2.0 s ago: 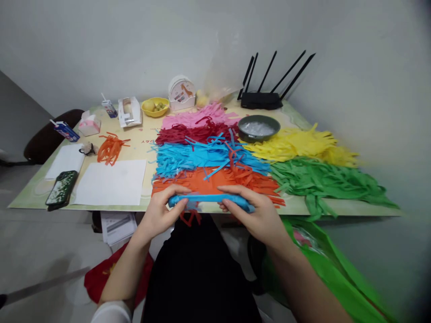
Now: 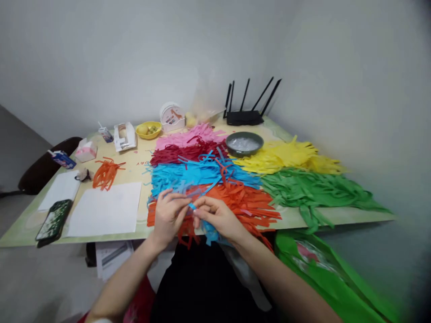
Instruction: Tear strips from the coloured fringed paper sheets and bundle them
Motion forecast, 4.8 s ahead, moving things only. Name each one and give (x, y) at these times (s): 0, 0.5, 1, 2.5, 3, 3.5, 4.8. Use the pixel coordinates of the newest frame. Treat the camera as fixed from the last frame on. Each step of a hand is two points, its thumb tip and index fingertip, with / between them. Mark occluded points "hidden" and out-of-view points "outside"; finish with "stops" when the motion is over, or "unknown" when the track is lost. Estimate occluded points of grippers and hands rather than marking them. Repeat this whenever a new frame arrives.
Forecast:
blue fringed paper sheet: (193, 206) (187, 190) (184, 186) (181, 218) (184, 229) (188, 234) (90, 175)
left hand: (187, 205)/(193, 204) (178, 180)/(181, 181) (185, 158)/(184, 167) (183, 203)/(185, 204) (183, 210)/(184, 211) (184, 215)/(183, 214) (119, 166)/(117, 164)
right hand: (193, 211)/(192, 210) (192, 177)/(187, 175) (226, 138)/(228, 135) (184, 202)/(188, 200) (183, 209)/(186, 206) (185, 216)/(186, 212) (177, 199)/(175, 201)

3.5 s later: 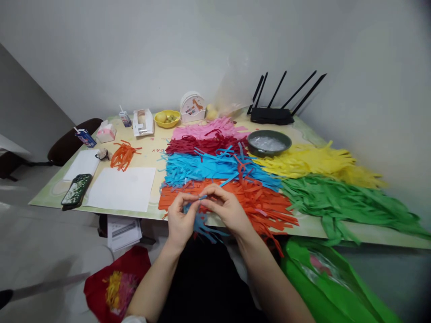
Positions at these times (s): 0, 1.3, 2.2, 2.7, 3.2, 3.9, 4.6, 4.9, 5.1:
blue fringed paper sheet: (200, 219) (110, 154) (125, 158) stops
left hand: (199, 201)/(197, 200) (137, 147)/(134, 145) (200, 151)/(201, 152) (191, 162)/(191, 161) unknown
right hand: (201, 201)/(202, 197) (192, 185)/(190, 187) (216, 149)/(214, 147) (218, 145)/(217, 144) (213, 150)/(215, 149) (214, 151)/(216, 149) (218, 145)/(217, 148) (215, 147)/(218, 147) (214, 148)/(217, 147)

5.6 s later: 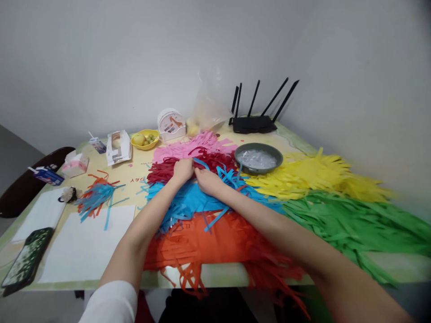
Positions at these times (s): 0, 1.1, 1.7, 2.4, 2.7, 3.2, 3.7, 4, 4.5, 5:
dark red fringed paper sheet: (195, 163) (166, 218) (204, 279) (201, 307) (203, 318) (199, 311) (200, 318) (194, 306) outside (203, 307)
left hand: (192, 167)/(193, 167) (153, 218)/(158, 217) (178, 269)/(181, 266) (144, 303)/(167, 286) outside (171, 309)/(171, 270) (175, 313)/(150, 309) (169, 313)/(164, 295) outside/(162, 314) (178, 313)/(178, 288)
right hand: (198, 179)/(197, 175) (169, 231)/(164, 205) (231, 272)/(216, 269) (268, 316)/(216, 277) (267, 320)/outside (229, 310)/(217, 283) (231, 313)/(239, 310) (226, 317)/(233, 309) outside (235, 315)/(235, 306)

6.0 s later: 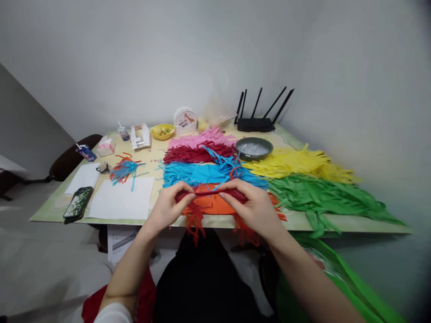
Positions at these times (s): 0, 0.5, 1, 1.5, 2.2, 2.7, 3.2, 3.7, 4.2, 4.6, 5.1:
dark red fringed paper sheet: (205, 194) (205, 191) (208, 198) (207, 191) (206, 194) (207, 191) (202, 188) (192, 161) (194, 170) (197, 170) (196, 178)
left hand: (194, 195)/(194, 197) (185, 194)/(188, 196) (202, 198)/(208, 193) (200, 193)/(203, 193) (197, 196)/(190, 200) (201, 194)/(204, 191) (192, 192)/(200, 189) (191, 155)/(192, 151) (192, 150)/(192, 153) (197, 154)/(197, 154) (195, 168)/(196, 168)
right hand: (222, 194)/(218, 191) (224, 193)/(218, 196) (225, 202)/(212, 207) (214, 195)/(207, 193) (216, 195)/(224, 199) (215, 198)/(208, 193) (199, 194)/(200, 199) (197, 156)/(195, 155) (248, 134)/(250, 132) (241, 132)/(241, 133) (198, 164)/(198, 164)

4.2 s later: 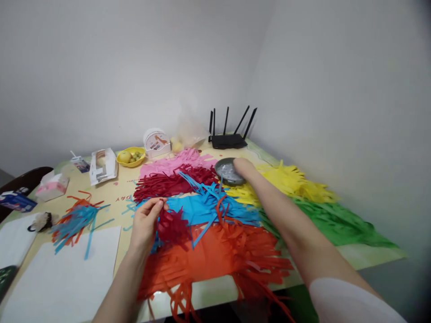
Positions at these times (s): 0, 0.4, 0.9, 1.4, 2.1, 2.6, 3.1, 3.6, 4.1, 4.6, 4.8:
dark red fringed paper sheet: (172, 225) (176, 224) (175, 252) (175, 278) (178, 279) (168, 268) (111, 234) (82, 216) (82, 221) stops
left hand: (164, 202)/(165, 203) (172, 206)/(172, 203) (170, 246)/(171, 243) (167, 276)/(170, 278) (173, 286)/(170, 277) (154, 275)/(154, 270) unknown
right hand: (227, 160)/(228, 156) (220, 162)/(220, 162) (172, 251)/(173, 240) (170, 287)/(171, 271) (168, 285)/(172, 281) (156, 267)/(161, 264) (171, 233)/(170, 229) (181, 170)/(183, 172) (181, 174)/(183, 169) (182, 168)/(184, 168) (176, 170)/(176, 169)

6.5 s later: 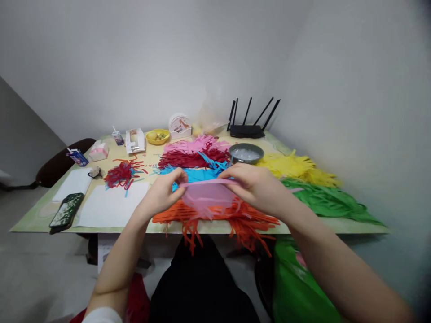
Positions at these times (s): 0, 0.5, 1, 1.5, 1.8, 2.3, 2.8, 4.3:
pink fringed paper sheet: (207, 194) (212, 189) (208, 195) (209, 197) (206, 199) (202, 200) (206, 202) (206, 205)
left hand: (184, 185)/(186, 186) (197, 194)/(204, 196) (186, 197)/(195, 184) (200, 198)/(191, 202) (198, 202)/(187, 205) (184, 203)/(186, 205) (196, 206)/(195, 202) (201, 208)/(201, 199)
right hand: (224, 182)/(217, 185) (223, 186)/(220, 186) (239, 191)/(218, 186) (240, 198)/(218, 195) (216, 199)/(219, 201) (228, 201)/(219, 207) (218, 200)/(214, 200) (211, 203)/(213, 208)

